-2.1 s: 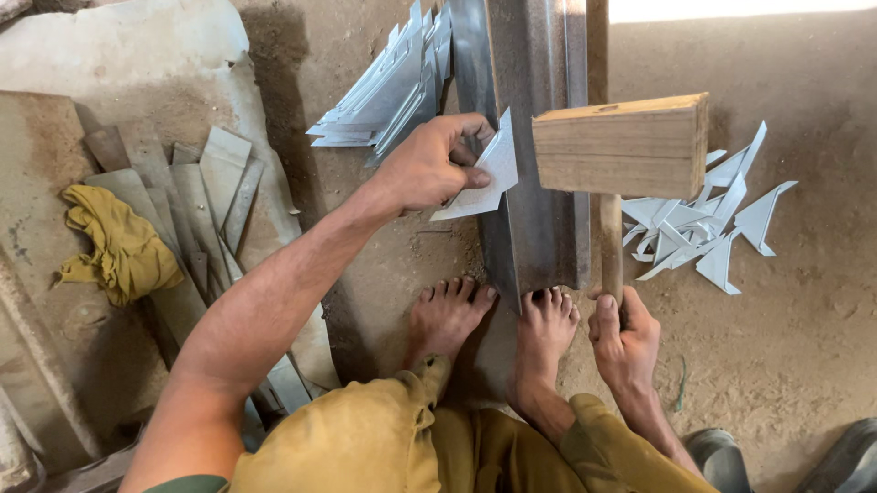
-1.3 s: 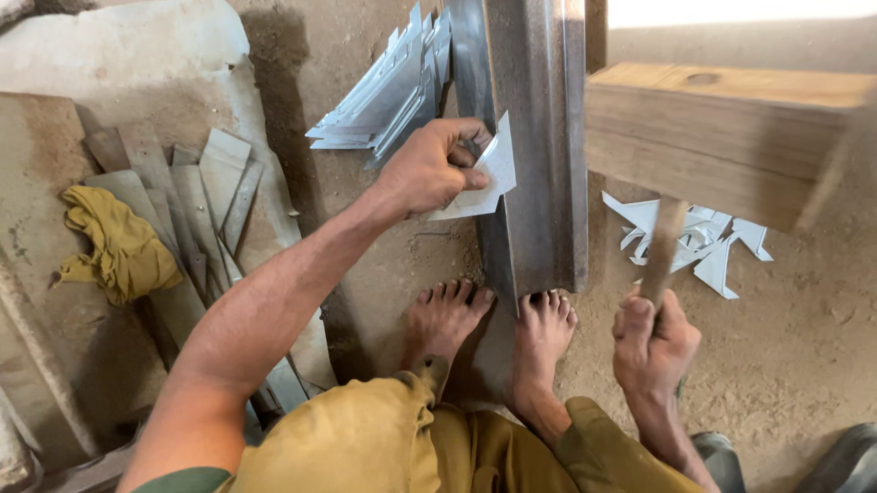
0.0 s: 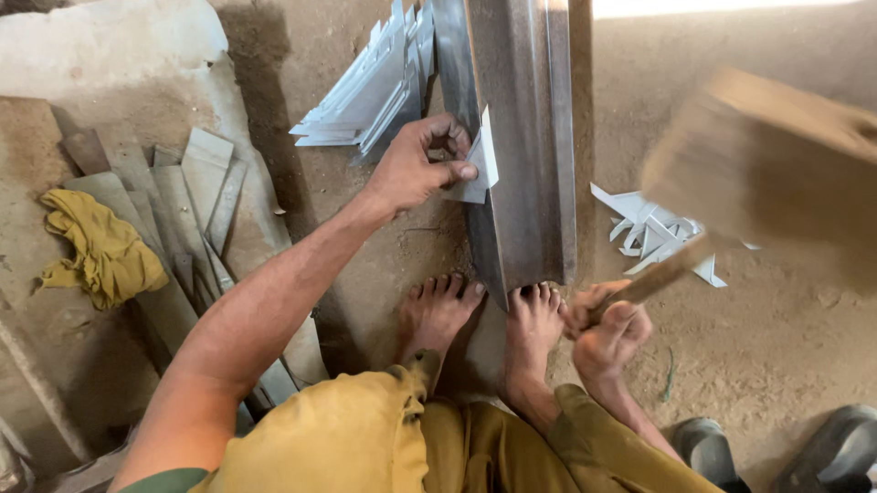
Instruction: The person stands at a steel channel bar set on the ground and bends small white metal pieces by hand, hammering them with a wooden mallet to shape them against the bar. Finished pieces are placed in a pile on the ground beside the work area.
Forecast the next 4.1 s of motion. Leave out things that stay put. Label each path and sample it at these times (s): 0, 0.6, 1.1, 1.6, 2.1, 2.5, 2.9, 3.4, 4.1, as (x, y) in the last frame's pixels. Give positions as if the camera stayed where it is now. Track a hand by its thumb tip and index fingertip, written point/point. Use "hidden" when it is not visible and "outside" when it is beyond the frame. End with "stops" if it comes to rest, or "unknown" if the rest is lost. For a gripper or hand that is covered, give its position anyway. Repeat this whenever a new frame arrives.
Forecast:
wooden mallet: (767, 178) (734, 135) (690, 152) (732, 120) (638, 136) (612, 164) (610, 161) (645, 167) (639, 145)
white triangular metal piece: (478, 167) (480, 167) (563, 126) (542, 120) (544, 121) (537, 283) (470, 141) stops
left hand: (473, 175)/(462, 159) (482, 163)/(458, 156) (535, 120)/(538, 104) (527, 105)/(518, 76) (523, 99)/(530, 94) (509, 315)/(513, 293) (465, 145)/(461, 144) (449, 131)/(458, 132) (455, 129)/(462, 130)
right hand: (609, 293)/(585, 302) (592, 277)/(573, 296) (638, 297)/(645, 277) (630, 285)/(637, 260) (609, 279)/(627, 253) (536, 310)/(532, 308) (615, 258)/(644, 239) (603, 294)/(596, 298) (616, 288)/(605, 304)

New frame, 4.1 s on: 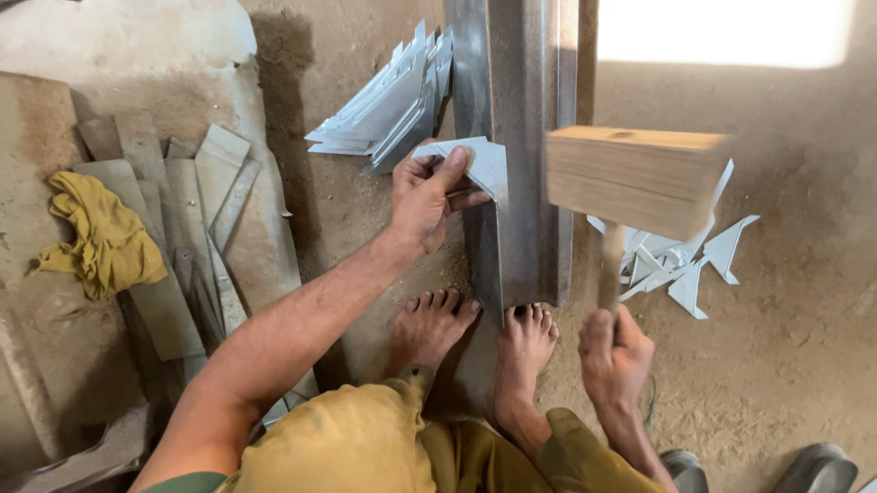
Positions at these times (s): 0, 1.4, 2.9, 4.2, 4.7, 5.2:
wooden mallet: (633, 181) (859, 255) (626, 172) (667, 225) (569, 194) (653, 201)
white triangular metal piece: (481, 163) (488, 165) (545, 181) hidden hidden hidden
left hand: (462, 152)/(468, 153) (484, 157)/(467, 119) (507, 219)/(519, 199) (453, 155)/(450, 143) (402, 151)/(403, 130) (480, 202)/(484, 175)
right hand: (604, 314)/(593, 330) (742, 388)/(677, 349) (611, 301)/(616, 277) (604, 329)/(608, 304) (568, 309)/(573, 285) (595, 317)/(601, 303)

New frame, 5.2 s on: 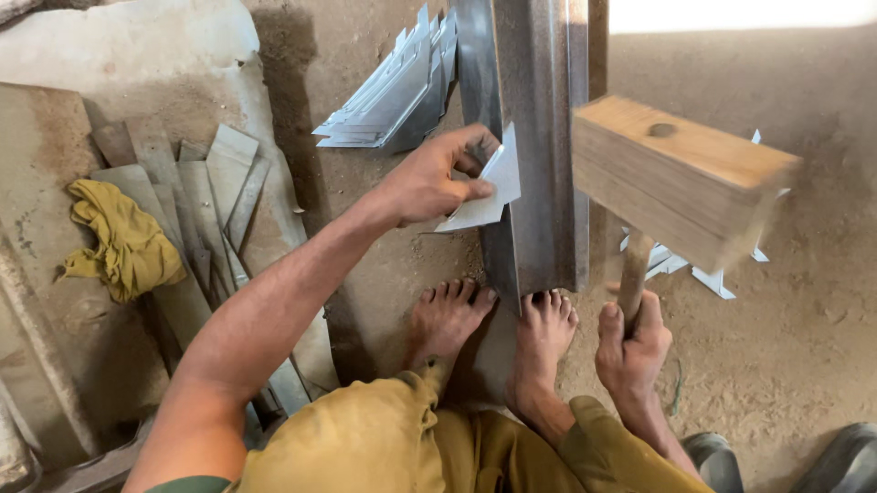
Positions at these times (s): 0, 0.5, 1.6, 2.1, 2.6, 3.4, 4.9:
wooden mallet: (671, 181) (708, 148) (742, 164) (788, 279) (679, 135) (701, 150) (657, 158)
white triangular metal piece: (493, 186) (493, 186) (493, 180) (492, 178) (494, 175) (495, 171) (583, 246)
left hand: (491, 191)/(494, 163) (489, 188)/(492, 165) (488, 184)/(487, 160) (484, 184)/(486, 162) (483, 187)/(473, 167) (509, 218)/(482, 203) (538, 259)/(559, 253)
right hand: (614, 303)/(619, 289) (647, 309)/(624, 308) (653, 307)/(627, 314) (654, 348)/(628, 330) (616, 279)/(592, 305) (610, 292)/(588, 308) (595, 302)/(634, 267)

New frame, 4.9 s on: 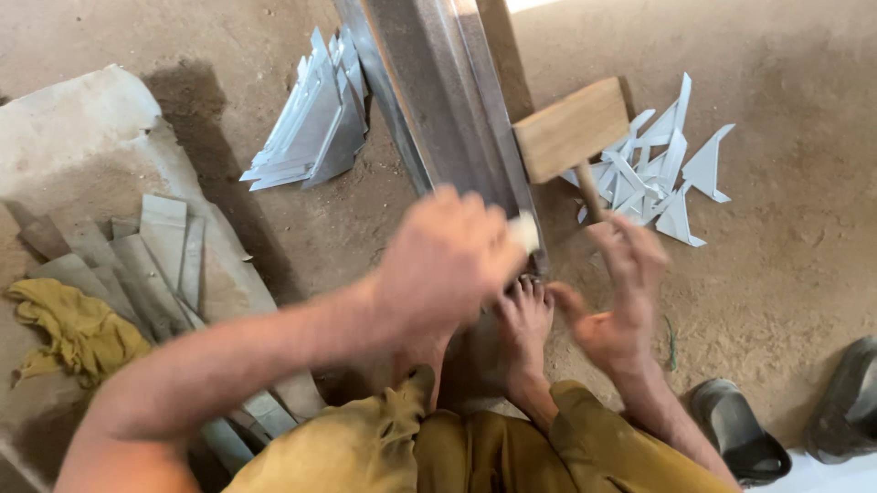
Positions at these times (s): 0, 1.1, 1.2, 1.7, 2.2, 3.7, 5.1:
wooden mallet: (573, 130) (624, 145) (549, 137) (572, 139) (542, 119) (742, 140) (567, 129)
white triangular metal piece: (522, 233) (422, 152) (422, 152) (424, 150) (425, 148) (425, 154) (497, 150)
left hand: (482, 255)/(500, 245) (398, 148)/(399, 147) (398, 147)/(397, 146) (400, 145)/(399, 144) (402, 141)/(399, 142) (429, 162)/(394, 135) (475, 191)/(478, 172)
right hand: (560, 280)/(587, 239) (591, 281)/(582, 283) (577, 283)/(573, 288) (584, 271)/(580, 286) (573, 266)/(573, 281) (623, 285)/(581, 288) (583, 271)/(587, 249)

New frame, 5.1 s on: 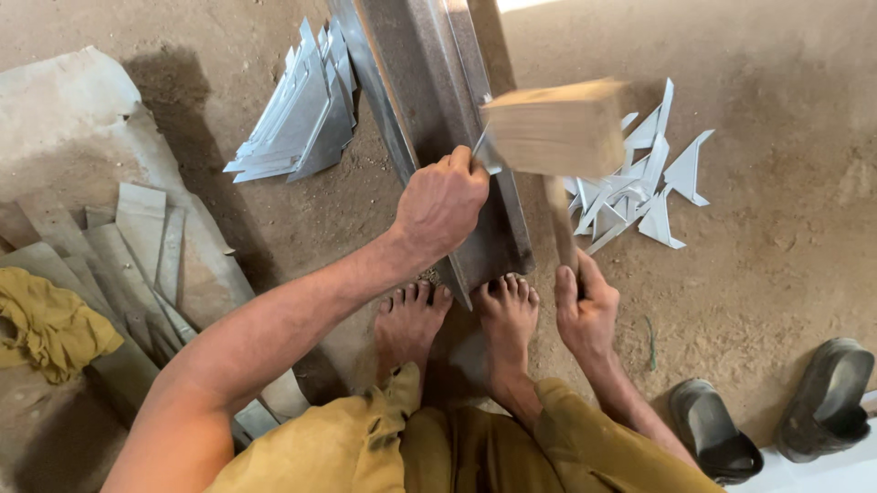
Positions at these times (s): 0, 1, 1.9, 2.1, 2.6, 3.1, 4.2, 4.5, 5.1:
wooden mallet: (555, 131) (631, 153) (549, 138) (609, 119) (655, 140) (715, 197) (618, 141) (643, 130) (652, 79)
white triangular metal piece: hidden hidden (422, 180) (421, 180) (423, 178) (422, 176) (423, 176) (432, 164) (479, 119)
left hand: (464, 191)/(467, 172) (398, 153)/(400, 130) (417, 179)/(415, 155) (419, 179)/(417, 155) (419, 179)/(417, 154) (416, 178)/(414, 155) (423, 180)/(404, 182) (460, 224)/(430, 209) (466, 112)/(443, 96)
right hand: (568, 272)/(573, 251) (588, 283)/(580, 260) (559, 272)/(551, 266) (587, 280)/(571, 273) (609, 291)/(593, 291) (627, 299)/(600, 286) (551, 266)/(535, 297) (586, 266)/(578, 267) (603, 255)/(609, 223)

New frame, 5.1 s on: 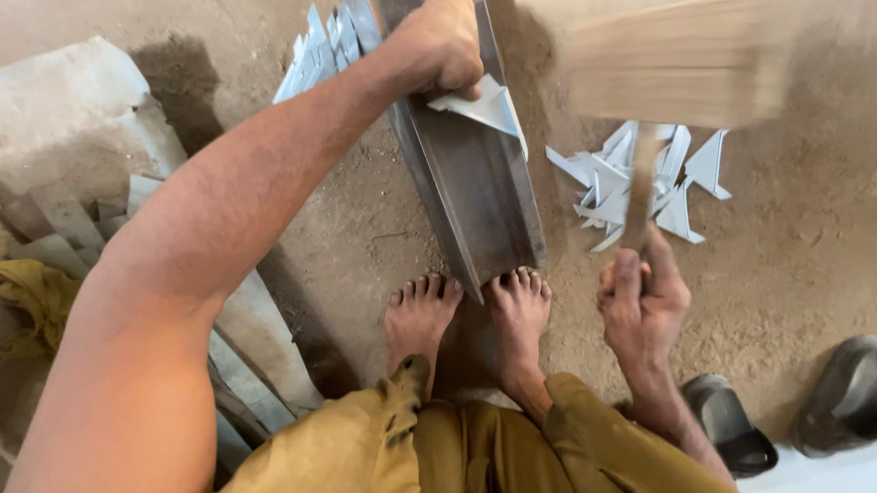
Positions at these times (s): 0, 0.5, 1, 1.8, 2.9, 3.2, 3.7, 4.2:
wooden mallet: (674, 66) (581, 109) (562, 132) (640, 141) (608, 141) (729, 212) (628, 79) (524, 126)
white triangular metal piece: (491, 108) (487, 110) (508, 268) (425, 145) stops
left hand: (478, 101)/(454, 85) (481, 92)/(466, 73) (491, 307)/(489, 280) (398, 142)/(393, 141) (400, 142)/(393, 139) (404, 140)/(395, 136) (403, 130)/(396, 125) (430, 149)/(394, 120)
right hand: (618, 249)/(624, 216) (582, 261)/(592, 230) (523, 287)/(509, 280) (591, 273)/(586, 273) (571, 257)/(570, 241) (601, 287)/(583, 284) (587, 231)/(569, 249) (559, 256)/(557, 271)

